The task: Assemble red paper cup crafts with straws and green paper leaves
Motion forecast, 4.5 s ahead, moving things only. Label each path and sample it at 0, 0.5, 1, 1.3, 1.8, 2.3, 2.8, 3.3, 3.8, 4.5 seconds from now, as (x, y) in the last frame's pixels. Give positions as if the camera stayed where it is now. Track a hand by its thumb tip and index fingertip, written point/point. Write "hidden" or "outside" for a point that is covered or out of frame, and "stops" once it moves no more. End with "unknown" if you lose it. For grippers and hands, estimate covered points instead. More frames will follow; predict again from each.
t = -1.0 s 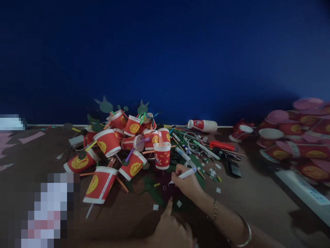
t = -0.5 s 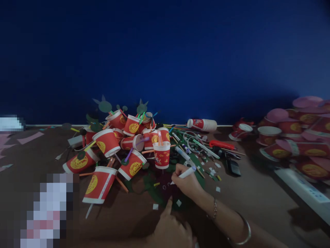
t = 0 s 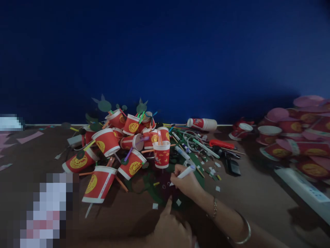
white marker pen with purple end: (183, 174) (183, 175) (179, 179) (178, 179) (179, 178) (180, 178) (180, 178) (180, 178) (185, 171) (182, 173)
right hand: (172, 176)/(178, 178) (171, 171)/(177, 177) (167, 178)/(173, 182) (166, 178)/(173, 182) (166, 176)/(173, 181) (168, 176)/(174, 180) (169, 178)/(175, 181) (168, 179)/(174, 182) (171, 169)/(179, 174) (170, 171)/(177, 175)

